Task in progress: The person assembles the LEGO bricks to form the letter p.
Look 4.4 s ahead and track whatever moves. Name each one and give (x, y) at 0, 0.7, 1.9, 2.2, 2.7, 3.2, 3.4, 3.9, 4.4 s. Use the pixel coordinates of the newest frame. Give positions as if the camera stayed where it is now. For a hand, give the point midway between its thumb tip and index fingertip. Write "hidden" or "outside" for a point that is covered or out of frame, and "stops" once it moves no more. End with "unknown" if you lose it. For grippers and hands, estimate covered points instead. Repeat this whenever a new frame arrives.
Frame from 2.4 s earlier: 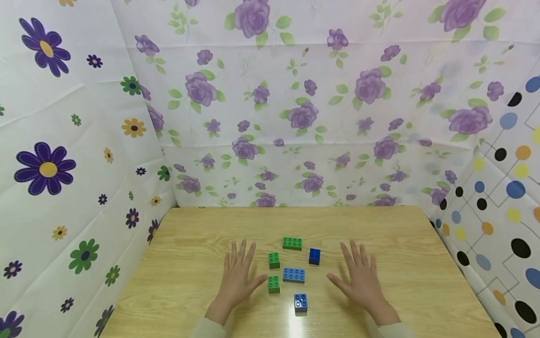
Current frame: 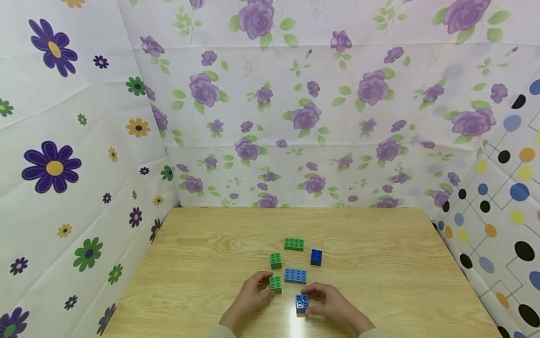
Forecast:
dark blue square brick: (302, 303) (301, 298) (298, 292) (298, 292) (299, 294) stops
green square brick: (275, 284) (275, 284) (279, 281) (284, 280) (293, 283) (296, 286) stops
left hand: (271, 280) (271, 281) (274, 277) (278, 276) (287, 280) (290, 281) stops

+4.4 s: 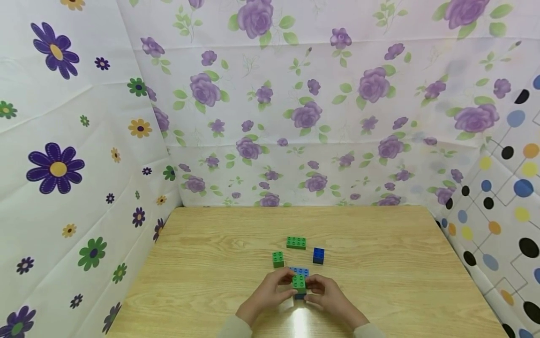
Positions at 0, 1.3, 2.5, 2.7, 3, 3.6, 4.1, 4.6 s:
light blue long brick: (299, 271) (299, 271) (299, 271) (299, 271) (298, 271) (304, 272) (312, 269) (312, 269)
right hand: (299, 285) (299, 285) (302, 268) (300, 268) (298, 269) (303, 269) (310, 266) (311, 265)

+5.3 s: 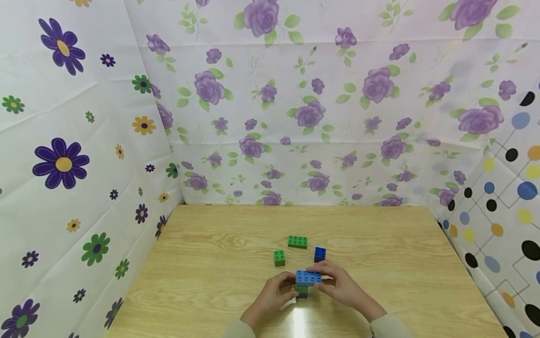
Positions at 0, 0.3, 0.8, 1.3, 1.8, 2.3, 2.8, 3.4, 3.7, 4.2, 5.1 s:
right hand: (306, 273) (304, 273) (301, 274) (300, 273) (298, 274) (298, 274) (297, 274) (298, 275) (299, 275) (297, 276) (299, 253)

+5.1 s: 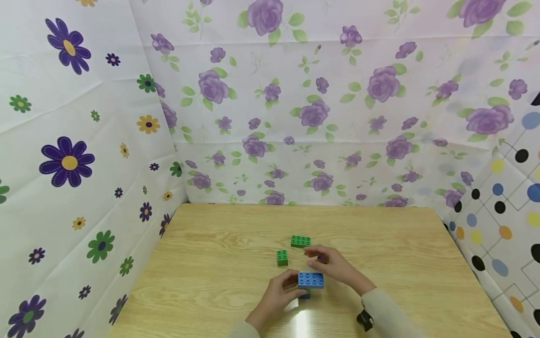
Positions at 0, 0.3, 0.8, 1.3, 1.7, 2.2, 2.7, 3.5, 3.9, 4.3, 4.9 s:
green square brick: (282, 257) (282, 257) (282, 257) (282, 257) (282, 258) (283, 257) (286, 253) (296, 248) (301, 250) (305, 255) (306, 268)
right hand: (302, 253) (296, 250) (287, 249) (282, 250) (280, 252) (282, 251) (285, 247) (295, 242) (300, 245) (305, 249) (306, 261)

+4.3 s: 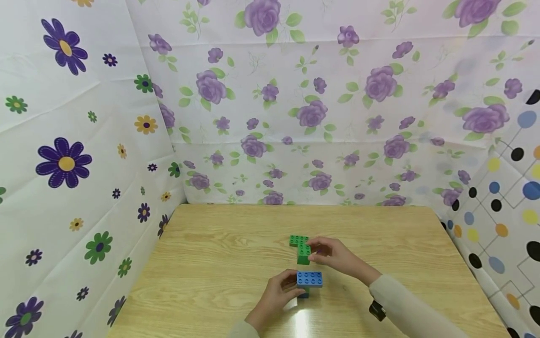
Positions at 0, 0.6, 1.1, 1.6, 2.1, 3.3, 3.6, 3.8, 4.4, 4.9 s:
green square brick: (304, 254) (305, 267) (304, 273) stops
right hand: (303, 249) (305, 261) (303, 267) (301, 267) (301, 268) (300, 268) (300, 268) (301, 268) (300, 268) (311, 249)

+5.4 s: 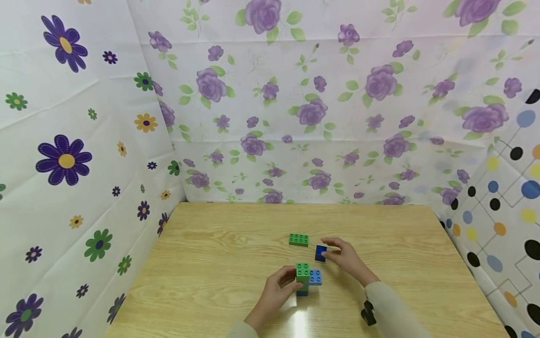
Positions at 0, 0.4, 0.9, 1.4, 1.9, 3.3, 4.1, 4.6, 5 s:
dark blue square brick: (321, 253) (321, 252) (321, 252) (327, 255) (323, 264) (322, 271) stops
right hand: (317, 243) (315, 246) (316, 246) (322, 248) (320, 257) (315, 265) (315, 266) (315, 263) (315, 250)

